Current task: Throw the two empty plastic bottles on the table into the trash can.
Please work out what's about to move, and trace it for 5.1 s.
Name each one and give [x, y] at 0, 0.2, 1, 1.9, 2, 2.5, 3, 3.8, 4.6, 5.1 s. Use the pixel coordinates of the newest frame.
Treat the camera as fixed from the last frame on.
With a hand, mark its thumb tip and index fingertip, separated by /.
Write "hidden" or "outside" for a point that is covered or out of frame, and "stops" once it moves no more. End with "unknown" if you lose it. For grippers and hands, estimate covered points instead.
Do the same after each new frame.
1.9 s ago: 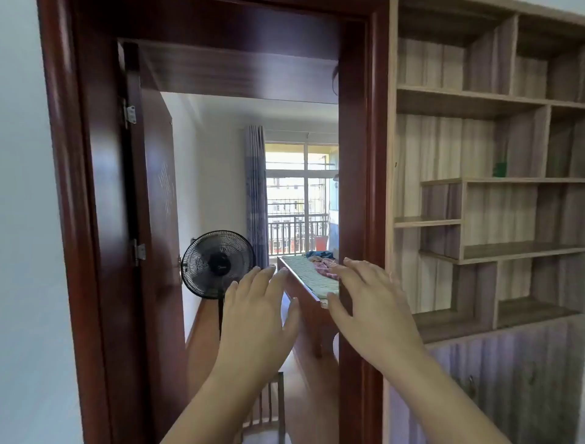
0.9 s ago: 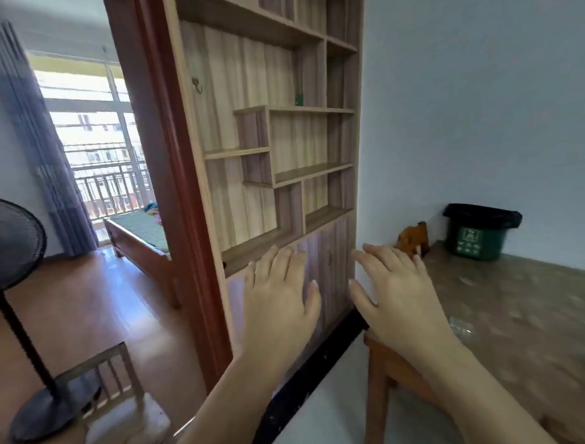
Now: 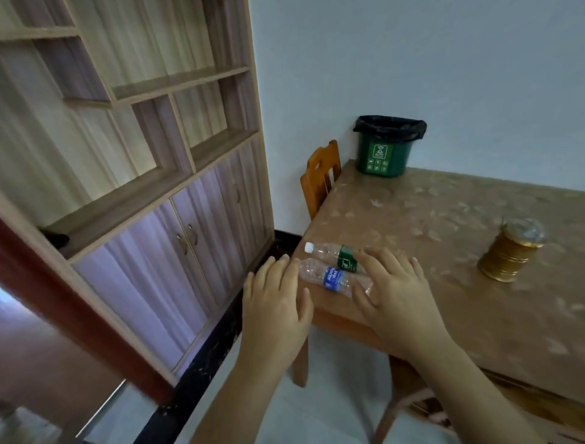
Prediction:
clear plastic bottle with blue label: [334, 278] [334, 278] [334, 278] [335, 277] [335, 278] [332, 279] [311, 265] [203, 212] [195, 169] [258, 132]
clear plastic bottle with green label: [341, 256] [341, 256] [341, 256] [341, 254] [341, 253] [341, 254] [343, 238] [250, 204] [237, 169] [289, 137]
left hand: [304, 287]/[296, 264] [295, 261]/[292, 244] [335, 270]/[328, 250] [336, 291]/[331, 269] [334, 294]/[331, 270] [330, 297]/[327, 271] [313, 276]/[299, 266] [208, 232]/[199, 219] [202, 182]/[194, 175] [259, 146]/[256, 136]
right hand: [356, 282]/[358, 259] [334, 256]/[337, 238] [348, 251]/[349, 238] [349, 266]/[352, 248] [348, 264]/[351, 247] [350, 267]/[352, 249] [351, 251]/[356, 232] [254, 219]/[262, 198] [234, 181]/[248, 166] [284, 148]/[298, 134]

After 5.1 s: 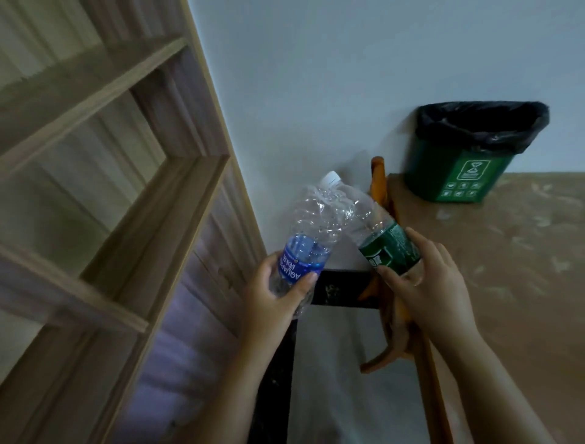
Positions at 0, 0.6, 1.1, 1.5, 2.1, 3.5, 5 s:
clear plastic bottle with blue label: [306, 252] [342, 167] [363, 134] [397, 119] [426, 120] [519, 85] [479, 154]
clear plastic bottle with green label: [378, 233] [394, 158] [414, 117] [475, 101] [496, 114] [477, 123] hidden
left hand: [315, 279]/[298, 257] [336, 156]/[323, 142] [349, 115]/[341, 104] [384, 95]/[379, 84] [420, 86]/[414, 83] [506, 63]/[501, 49] [463, 119]/[467, 116]
right hand: [380, 269]/[405, 225] [385, 177]/[413, 150] [403, 139]/[434, 115] [469, 125]/[502, 94] [508, 124]/[516, 96] [482, 140]/[502, 128] [478, 131]/[496, 133]

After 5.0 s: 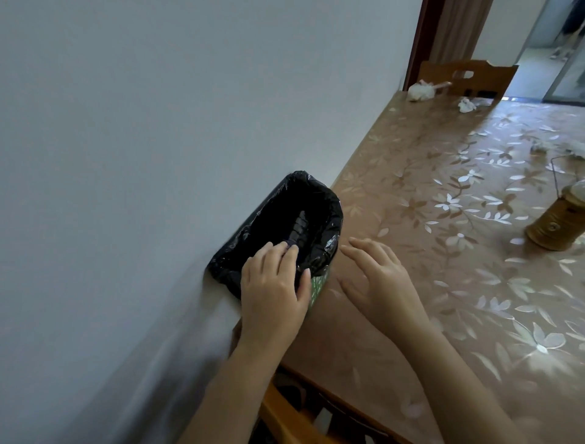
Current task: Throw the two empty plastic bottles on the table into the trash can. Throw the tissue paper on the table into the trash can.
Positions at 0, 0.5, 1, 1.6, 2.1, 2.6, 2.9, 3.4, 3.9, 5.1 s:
left hand: [304, 269]/[292, 252] [371, 379]/[366, 340] outside unknown
right hand: [338, 273]/[341, 251] [399, 387]/[415, 348] outside unknown

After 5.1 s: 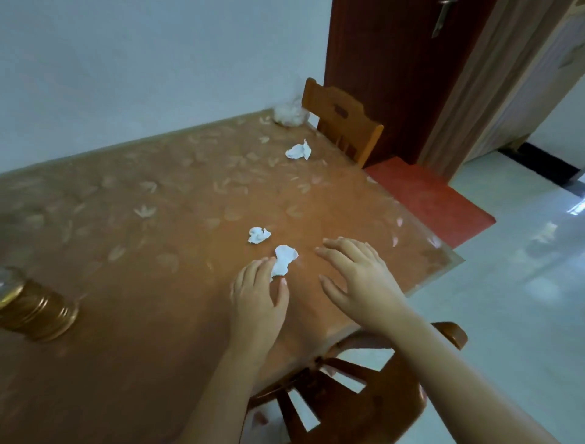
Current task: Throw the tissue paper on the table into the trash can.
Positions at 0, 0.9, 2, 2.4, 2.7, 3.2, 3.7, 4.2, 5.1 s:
larger crumpled white tissue: [283, 260] [283, 260] [275, 264] [259, 267] [225, 284] outside hidden hidden hidden
small crumpled white tissue: [259, 235] [259, 235] [282, 239] [297, 255] [273, 266] [149, 391] hidden hidden hidden
left hand: [281, 279]/[274, 263] [282, 269]/[271, 264] [277, 281]/[274, 275] [267, 282]/[264, 276] [237, 298]/[234, 292] outside unknown
right hand: [323, 276]/[317, 254] [283, 238]/[272, 229] [288, 242]/[280, 237] [298, 257]/[293, 255] [275, 270]/[266, 267] [150, 403]/[135, 407] unknown

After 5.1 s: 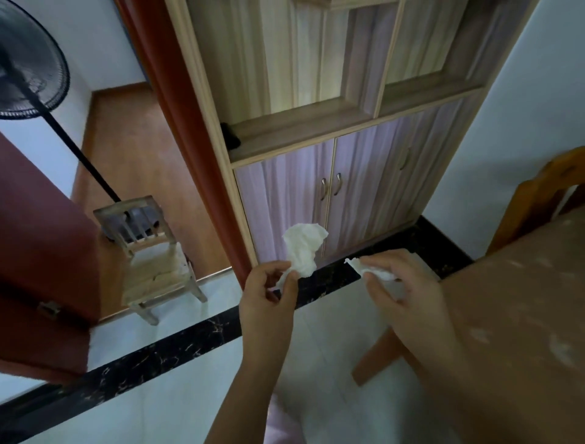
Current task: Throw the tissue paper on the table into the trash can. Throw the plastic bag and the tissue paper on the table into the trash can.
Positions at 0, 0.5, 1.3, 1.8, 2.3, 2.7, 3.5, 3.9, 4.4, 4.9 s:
larger crumpled white tissue: [303, 248] [315, 125] [475, 82] [545, 62] outside outside hidden hidden hidden hidden
small crumpled white tissue: [369, 269] [354, 142] [502, 101] [564, 82] outside outside outside hidden hidden hidden
left hand: [291, 272]/[288, 265] [305, 143]/[305, 135] [459, 96]/[462, 85] [529, 72]/[529, 68] outside outside outside outside outside outside
right hand: [364, 274]/[357, 261] [353, 144]/[349, 137] [497, 102]/[501, 97] [559, 85]/[565, 77] outside outside outside outside outside outside

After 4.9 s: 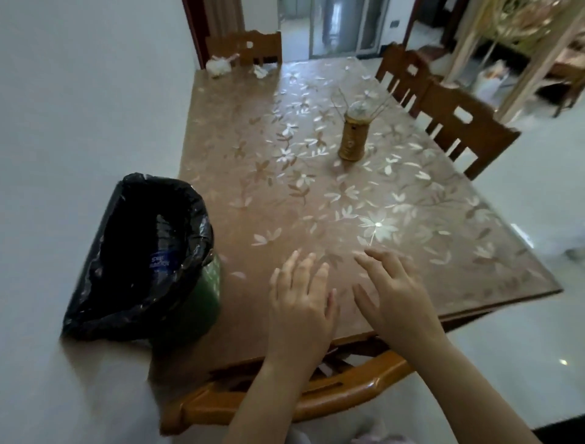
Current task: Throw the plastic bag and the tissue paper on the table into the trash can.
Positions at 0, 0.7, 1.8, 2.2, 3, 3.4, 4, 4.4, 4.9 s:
left hand: [332, 288]/[324, 265] outside outside outside [549, 59]/[536, 60] [494, 30]/[482, 32] [454, 3]/[446, 5] [416, 1]/[410, 3] outside
right hand: [354, 286]/[357, 255] outside outside outside [570, 47]/[559, 47] [505, 22]/[498, 21] outside/[454, 0] outside outside

